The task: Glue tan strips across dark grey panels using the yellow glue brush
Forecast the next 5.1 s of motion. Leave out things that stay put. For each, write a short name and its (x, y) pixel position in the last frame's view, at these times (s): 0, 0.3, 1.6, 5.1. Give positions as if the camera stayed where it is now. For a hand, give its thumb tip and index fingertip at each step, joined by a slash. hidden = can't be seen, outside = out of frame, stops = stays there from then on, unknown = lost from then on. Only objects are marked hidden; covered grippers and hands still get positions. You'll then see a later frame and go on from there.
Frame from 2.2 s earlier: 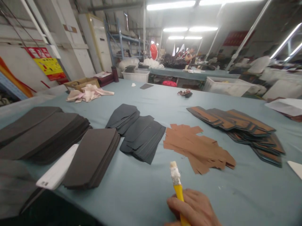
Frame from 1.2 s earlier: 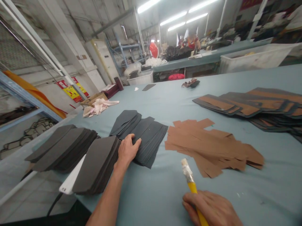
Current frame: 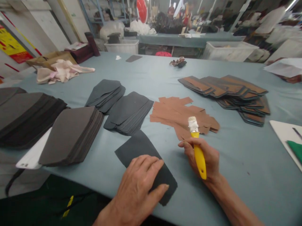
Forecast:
yellow glue brush: (197, 148) (192, 150) (157, 153) hidden
dark grey fabric panel: (145, 164) (154, 168) (147, 168) (150, 175)
left hand: (163, 180)/(164, 164) (160, 188)/(160, 168) (153, 195)/(153, 189) (143, 178)/(150, 172)
right hand: (184, 142)/(184, 145) (180, 144)/(180, 148) (153, 155)/(152, 158) unknown

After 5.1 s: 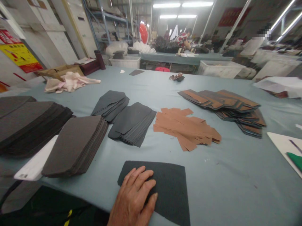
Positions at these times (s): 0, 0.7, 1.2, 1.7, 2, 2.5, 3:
yellow glue brush: hidden hidden hidden (176, 169) (174, 168) (159, 154) (143, 140)
dark grey fabric panel: (158, 187) (153, 179) (150, 178) (148, 183) (146, 184) (119, 172) (119, 172)
left hand: (149, 191)/(156, 184) (159, 197)/(156, 187) (160, 189)/(157, 189) (158, 198)/(155, 188) (150, 202)/(152, 192) (103, 186)/(108, 180) (66, 143)/(75, 138)

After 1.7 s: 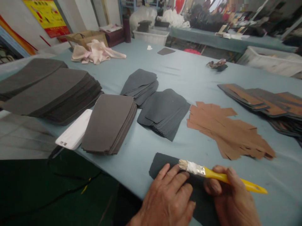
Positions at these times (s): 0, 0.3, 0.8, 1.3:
yellow glue brush: (221, 177) (223, 178) (211, 159) (197, 139)
dark grey fabric panel: (186, 183) (187, 186) (171, 172) (171, 172)
left hand: (196, 201)/(192, 189) (189, 204)/(188, 193) (147, 180)/(154, 175) (104, 121)/(111, 116)

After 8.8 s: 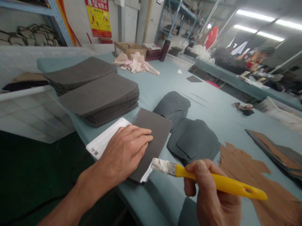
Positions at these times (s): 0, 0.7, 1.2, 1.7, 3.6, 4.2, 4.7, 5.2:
yellow glue brush: (205, 178) (204, 136) (202, 121) (207, 135) (153, 149) (149, 160) (154, 145) (156, 144)
left hand: (146, 142)/(154, 139) (144, 141)/(153, 140) (144, 142)/(153, 140) (145, 142)/(153, 139) (168, 161)/(170, 148) (175, 159)/(176, 141) (176, 165)/(175, 147) unknown
right hand: (196, 157)/(186, 173) (199, 121)/(190, 136) (200, 109)/(191, 119) (206, 120)/(195, 132) (132, 135)/(140, 155) (128, 148)/(140, 175) (137, 129)/(145, 157) (141, 131)/(146, 153)

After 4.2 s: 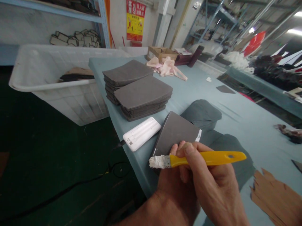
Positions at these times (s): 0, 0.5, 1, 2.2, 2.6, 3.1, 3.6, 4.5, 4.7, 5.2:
yellow glue brush: (197, 159) (206, 146) (200, 146) (198, 104) (201, 107) (199, 131) (202, 156) outside outside outside
left hand: (205, 168)/(208, 150) (204, 173)/(203, 155) unknown
right hand: (178, 144)/(182, 171) (192, 129)/(190, 156) (187, 132)/(185, 153) (195, 94)/(189, 106) (199, 96)/(191, 107) (194, 116)/(188, 134) (189, 139)/(186, 165) outside/(300, 200) outside outside/(284, 207)

